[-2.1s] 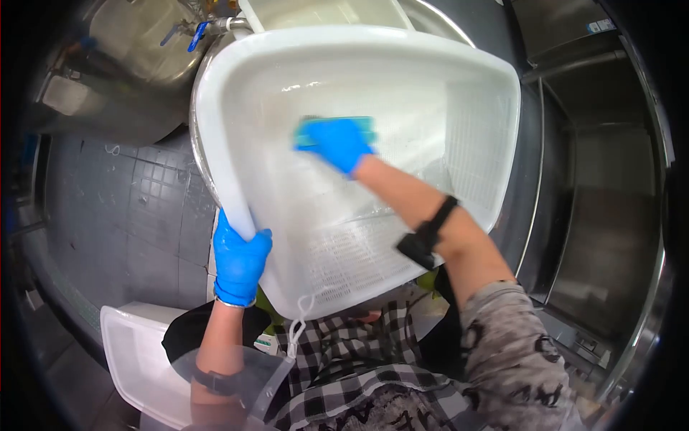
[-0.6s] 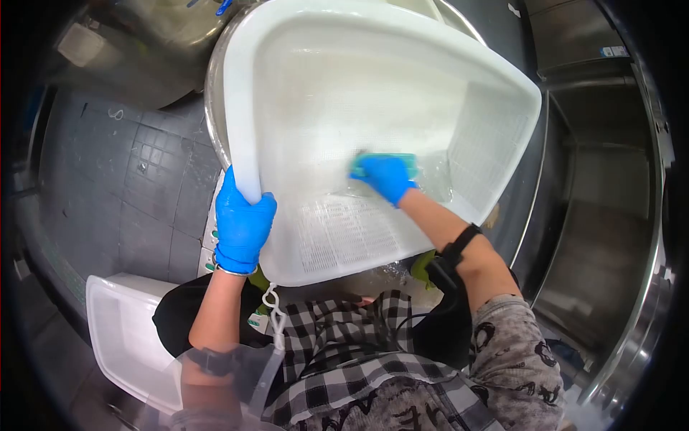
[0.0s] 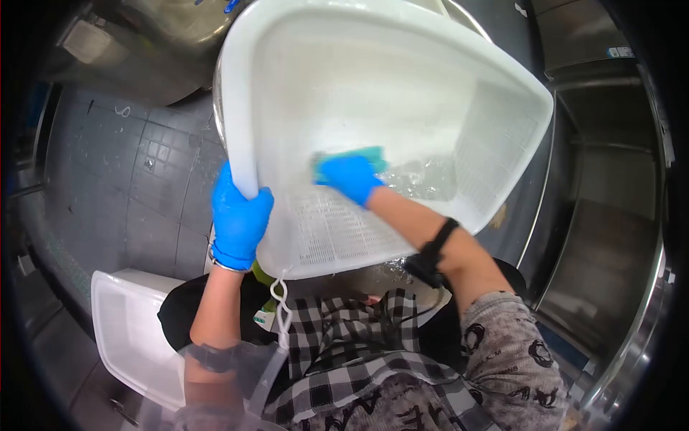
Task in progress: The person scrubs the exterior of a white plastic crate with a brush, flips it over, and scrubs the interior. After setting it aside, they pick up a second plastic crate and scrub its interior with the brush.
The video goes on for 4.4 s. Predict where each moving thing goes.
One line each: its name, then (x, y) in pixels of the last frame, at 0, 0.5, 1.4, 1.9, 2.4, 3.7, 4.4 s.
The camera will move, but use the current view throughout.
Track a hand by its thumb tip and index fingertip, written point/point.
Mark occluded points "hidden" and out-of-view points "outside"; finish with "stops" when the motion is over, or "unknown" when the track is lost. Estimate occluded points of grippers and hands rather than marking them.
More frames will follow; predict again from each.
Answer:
large white perforated plastic crate: (377, 131) (378, 132) (384, 135) (389, 138) (394, 141) stops
green scrub brush: (349, 165) (405, 142) (389, 135) (312, 91) (321, 144) (352, 100) (338, 148)
left hand: (263, 190)/(252, 160) (271, 192)/(260, 165) (282, 195)/(269, 163) unknown
right hand: (325, 174)/(330, 174) (370, 147)/(375, 148) (372, 116)/(381, 116) (309, 74)/(314, 82) (304, 130)/(311, 117) (325, 98)/(336, 90) (312, 153)/(316, 142)

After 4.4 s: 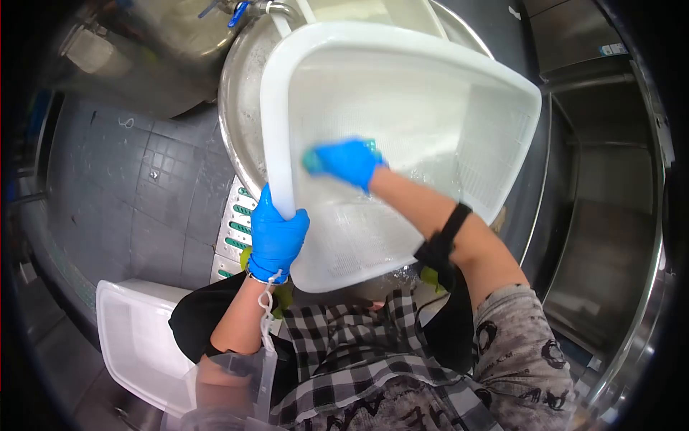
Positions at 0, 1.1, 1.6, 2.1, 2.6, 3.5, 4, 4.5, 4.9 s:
large white perforated plastic crate: (392, 151) (378, 155) (367, 151) (369, 150) (380, 149) (383, 147) (379, 140) (377, 140) (372, 136)
green scrub brush: (338, 158) (344, 192) (326, 196) (387, 192) (376, 181) (383, 108) (444, 90) (404, 73) (402, 64)
left hand: (300, 209)/(287, 179) (281, 203)/(270, 172) (266, 203)/(254, 171) (261, 201)/(248, 171) (267, 202)/(252, 169) (277, 209)/(261, 178) (276, 208)/(259, 178) (279, 205)/(262, 176) (272, 207)/(257, 178)
right hand: (313, 165)/(316, 153) (325, 201)/(327, 201) (304, 208)/(308, 203) (360, 200)/(365, 191) (382, 145)/(387, 146) (357, 115)/(364, 103) (418, 85)/(424, 78) (382, 77)/(387, 70) (374, 77)/(383, 67)

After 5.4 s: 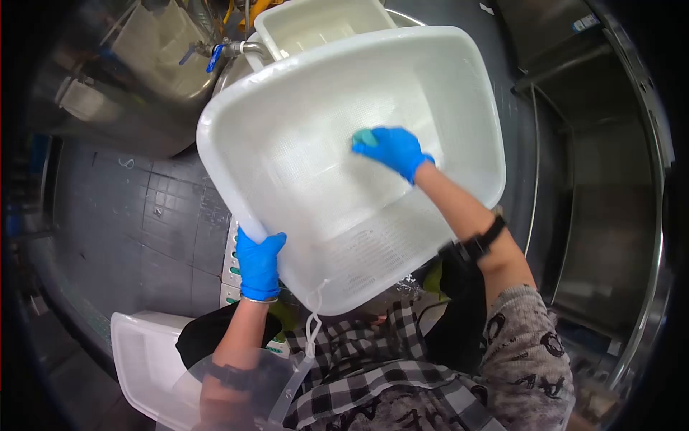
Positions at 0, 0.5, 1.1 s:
large white perforated plastic crate: (350, 159) (381, 170) (417, 186)
green scrub brush: (377, 143) (464, 238) (498, 215)
left hand: (282, 235)/(265, 212) (269, 206)/(256, 184) outside
right hand: (354, 150)/(366, 139) (449, 253)/(447, 231) (492, 217)/(488, 201)

